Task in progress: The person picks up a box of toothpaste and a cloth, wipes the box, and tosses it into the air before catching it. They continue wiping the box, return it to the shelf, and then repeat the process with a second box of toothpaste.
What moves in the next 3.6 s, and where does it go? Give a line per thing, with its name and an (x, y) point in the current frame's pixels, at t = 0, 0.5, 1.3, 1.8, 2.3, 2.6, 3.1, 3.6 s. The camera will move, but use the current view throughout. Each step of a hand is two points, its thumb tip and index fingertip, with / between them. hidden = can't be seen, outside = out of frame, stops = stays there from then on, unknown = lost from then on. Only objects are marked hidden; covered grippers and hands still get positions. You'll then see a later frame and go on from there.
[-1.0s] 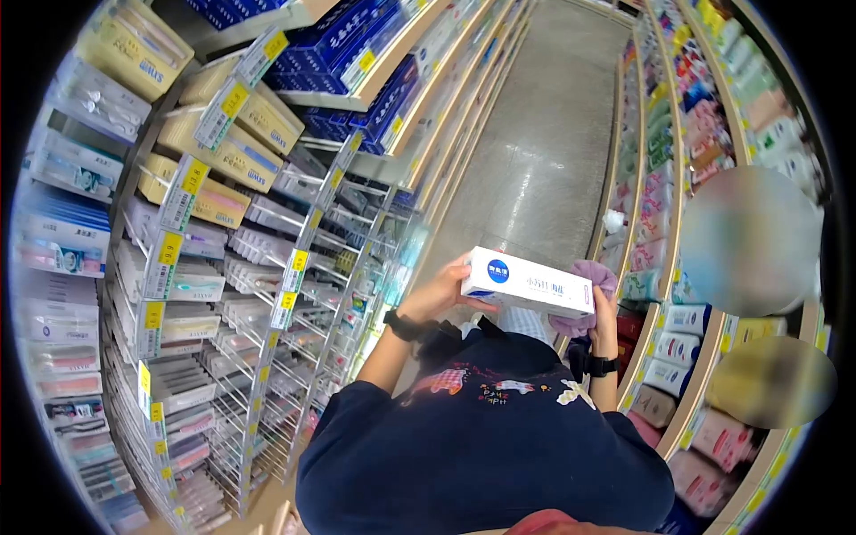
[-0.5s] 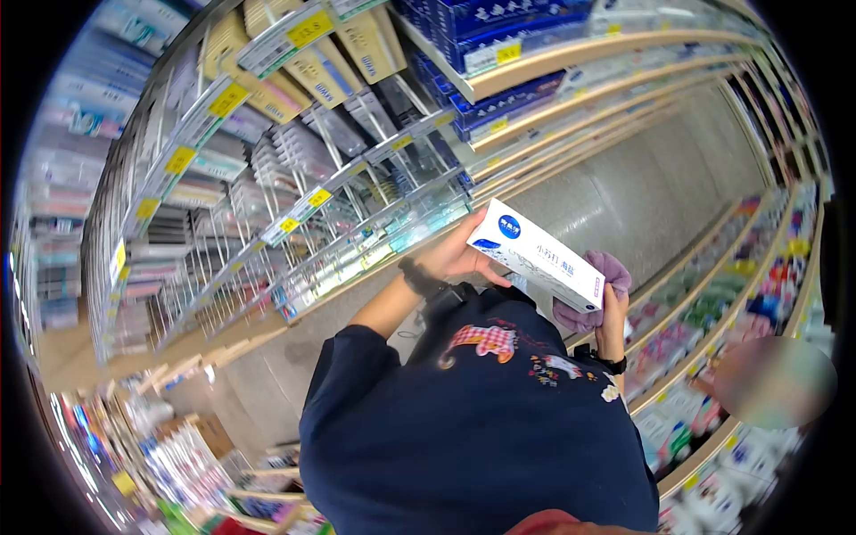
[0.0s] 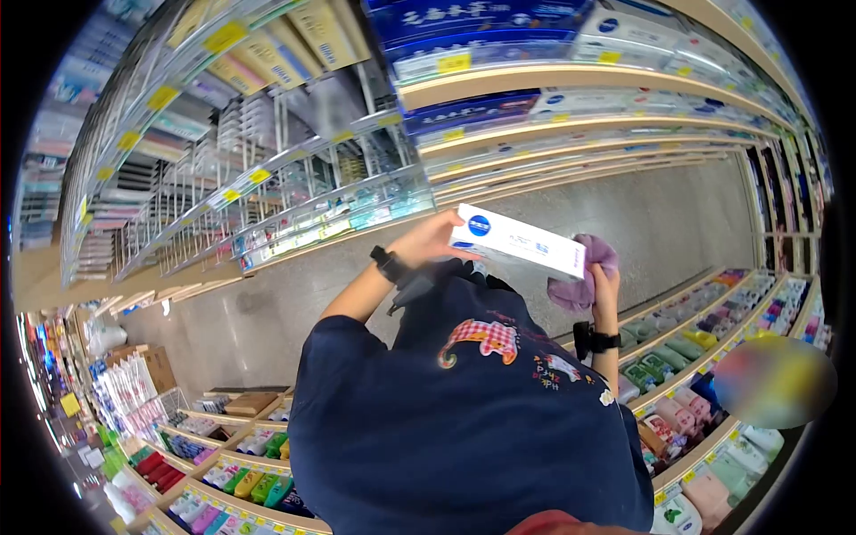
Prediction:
white toothpaste box with blue logo: (519, 241) (528, 161) hidden hidden hidden hidden hidden hidden
purple cloth: (586, 274) (576, 246) (606, 232) (607, 240) (604, 243) (601, 247) (593, 257) (565, 274)
left hand: (463, 216)/(480, 211) (494, 177)/(499, 157) (500, 141)/(495, 140) (506, 139)/(504, 135) (523, 181)/(515, 164) (543, 268)/(554, 254) (517, 302)/(530, 290) (470, 339)/(495, 316)
right hand: (592, 263)/(594, 250) (581, 238)/(582, 219) (611, 226)/(609, 213) (611, 231)/(610, 220) (609, 234)/(607, 225) (608, 237)/(607, 228) (599, 249)/(598, 240) (571, 265)/(571, 254)

